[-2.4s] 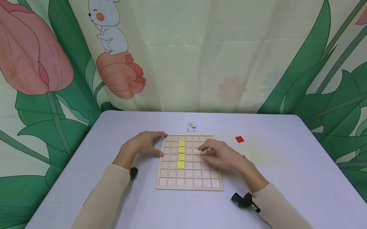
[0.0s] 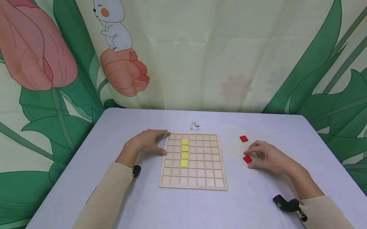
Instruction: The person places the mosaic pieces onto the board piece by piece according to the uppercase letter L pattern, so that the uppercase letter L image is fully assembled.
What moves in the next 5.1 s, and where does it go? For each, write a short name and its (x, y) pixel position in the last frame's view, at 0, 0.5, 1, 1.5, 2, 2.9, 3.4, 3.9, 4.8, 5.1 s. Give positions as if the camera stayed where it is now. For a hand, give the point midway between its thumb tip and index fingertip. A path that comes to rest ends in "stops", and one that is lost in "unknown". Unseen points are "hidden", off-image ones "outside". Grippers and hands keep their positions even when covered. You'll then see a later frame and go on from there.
red square mosaic tile: (248, 159) (247, 157) (245, 153) (236, 150) (227, 148) (205, 147) (195, 157) (193, 162) stops
right hand: (248, 162) (249, 161) (246, 157) (237, 153) (229, 151) (206, 152) (196, 160) (194, 164) stops

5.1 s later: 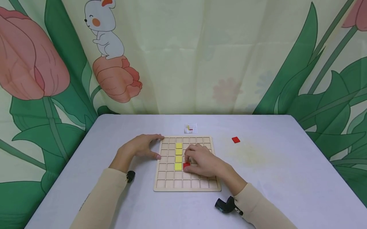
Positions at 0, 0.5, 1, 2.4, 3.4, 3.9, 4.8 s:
right hand: (187, 168) (187, 167) (188, 167) (225, 141) (235, 138) (237, 141) (238, 144)

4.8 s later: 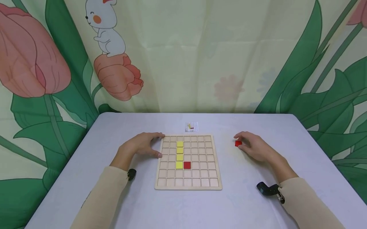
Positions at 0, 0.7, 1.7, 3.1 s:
red square mosaic tile: (238, 143) (227, 145) (206, 153) (196, 165)
right hand: (239, 143) (229, 146) (207, 154) (195, 164)

